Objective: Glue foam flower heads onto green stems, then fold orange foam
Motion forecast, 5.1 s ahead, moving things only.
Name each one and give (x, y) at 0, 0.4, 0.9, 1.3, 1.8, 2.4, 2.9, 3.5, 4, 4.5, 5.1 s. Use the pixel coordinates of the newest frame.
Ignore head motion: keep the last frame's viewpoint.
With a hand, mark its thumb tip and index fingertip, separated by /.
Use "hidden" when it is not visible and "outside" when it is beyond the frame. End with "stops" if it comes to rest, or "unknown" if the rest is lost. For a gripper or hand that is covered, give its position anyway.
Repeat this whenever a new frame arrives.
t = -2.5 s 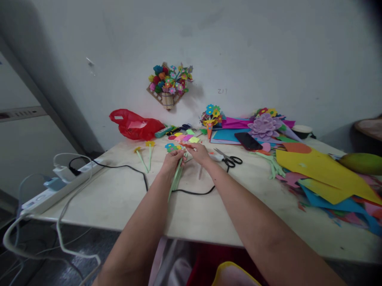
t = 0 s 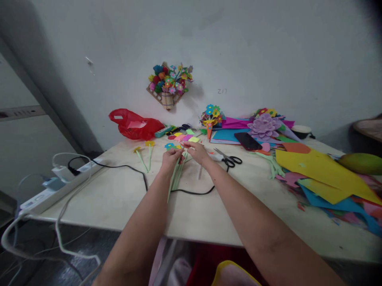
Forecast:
right hand: (188, 149)/(182, 144) (188, 150)/(183, 148) (189, 151)/(188, 155) (189, 153)/(189, 156) (190, 154)/(191, 157) (189, 155)/(187, 157) (188, 151)/(184, 146) (187, 149)/(185, 149) (188, 150)/(193, 154) (189, 151)/(193, 155) (189, 148)/(185, 145)

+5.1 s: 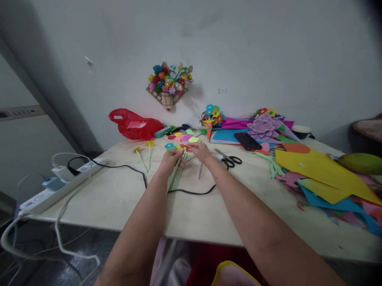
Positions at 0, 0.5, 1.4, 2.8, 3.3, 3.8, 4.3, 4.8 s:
orange foam flower head: (186, 147) (189, 145) (186, 148) (190, 134) (189, 133) (178, 153) stops
light green stem: (174, 175) (176, 176) (177, 173) (196, 141) (196, 133) (184, 143) (183, 143) (184, 146)
left hand: (185, 150)/(182, 155) (186, 154)/(184, 156) (183, 151)/(183, 152) (179, 150)/(179, 148) (177, 150)/(178, 150) (178, 152)/(180, 153) (177, 152)/(177, 154) (181, 153)/(181, 154)
right hand: (189, 148)/(185, 145) (191, 146)/(188, 145) (188, 147)/(186, 148) (184, 138)/(186, 141) (201, 134)/(198, 131) (197, 132)/(195, 133) (212, 134)/(208, 138) (186, 142)/(186, 146)

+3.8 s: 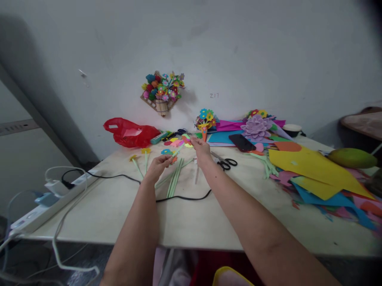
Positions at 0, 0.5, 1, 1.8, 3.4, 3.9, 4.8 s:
orange foam flower head: (174, 160) (174, 159) (172, 161) (171, 163) hidden (133, 154) (135, 152)
light green stem: (179, 149) (178, 149) (179, 152) (177, 155) (141, 150) (139, 163) (143, 164)
left hand: (174, 159)/(175, 159) (172, 158)/(173, 160) (177, 159)/(177, 160) (178, 160)/(176, 165) (150, 160)/(151, 164) (148, 167)/(148, 171) (170, 162)/(167, 166)
right hand: (191, 138)/(190, 138) (206, 138)/(202, 143) (181, 148)/(181, 151) (195, 138)/(194, 144) (180, 154)/(182, 162) (180, 155)/(181, 162) (187, 154)/(185, 158)

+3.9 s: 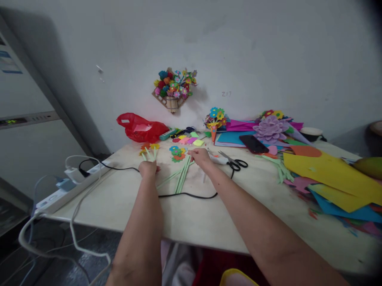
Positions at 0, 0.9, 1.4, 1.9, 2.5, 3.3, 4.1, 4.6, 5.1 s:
light green stem: (180, 179) (180, 179) (179, 178) (183, 166) (189, 173) (186, 183) (183, 183) (181, 180) (180, 181)
white hot glue gun: (218, 159) (218, 159) (218, 159) (218, 159) (218, 159) (218, 159) (218, 159) (218, 159) (210, 159)
left hand: (156, 162)/(156, 166) (178, 158)/(175, 162) (188, 165)/(183, 166) (189, 156)/(185, 161) (196, 160)/(196, 160) (198, 160)/(194, 164) (197, 159)/(194, 162) (193, 157)/(192, 156) (190, 155)/(188, 156)
right hand: (189, 152)/(190, 159) (195, 152)/(194, 155) (196, 155)/(194, 157) (197, 149)/(195, 155) (203, 144)/(202, 149) (193, 149)/(197, 154) (193, 153)/(198, 156) (205, 149)/(205, 151) (212, 161)/(213, 155)

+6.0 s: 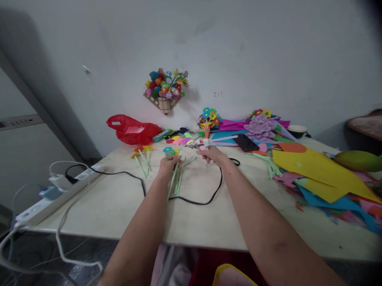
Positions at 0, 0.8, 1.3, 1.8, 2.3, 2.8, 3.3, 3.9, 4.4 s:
light green stem: (172, 182) (172, 181) (172, 181) (172, 181) (172, 181) (172, 181) (171, 180) (165, 178) (165, 179)
white hot glue gun: (202, 145) (199, 147) (198, 147) (199, 146) (198, 147) (198, 146) (200, 146) (204, 158) (212, 158)
left hand: (182, 157)/(180, 158) (183, 156)/(180, 158) (183, 156)/(180, 158) (182, 156)/(180, 158) (182, 156)/(180, 158) (182, 156)/(180, 158) (178, 154)/(177, 155) (170, 151)/(169, 153) (165, 154)/(164, 156)
right hand: (197, 152)/(201, 154) (195, 154)/(201, 157) (195, 155)/(202, 157) (195, 154)/(202, 157) (195, 155)/(202, 157) (195, 154)/(202, 157) (196, 154)/(202, 156) (205, 158)/(207, 156) (190, 153)/(191, 153)

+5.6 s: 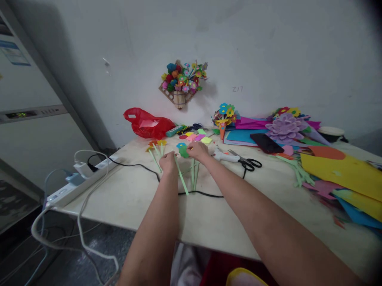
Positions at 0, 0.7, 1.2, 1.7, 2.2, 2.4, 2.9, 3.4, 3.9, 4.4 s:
green foam flower head: (184, 152) (193, 151) (205, 144) (200, 145) (198, 147) stops
left hand: (175, 152)/(174, 153) (190, 149)/(187, 151) (196, 152)/(195, 154) (198, 153)/(197, 154) (198, 154)/(197, 155) (198, 154)/(198, 154) (198, 154)/(197, 154) (198, 154)/(196, 154) stops
right hand: (188, 150)/(187, 151) (191, 150)/(195, 154) (204, 145)/(206, 152) (203, 148)/(203, 154) (201, 150)/(202, 155) (201, 150)/(201, 155) (201, 152)/(197, 149) (201, 152)/(197, 149) (205, 153)/(199, 141) (200, 151)/(195, 147)

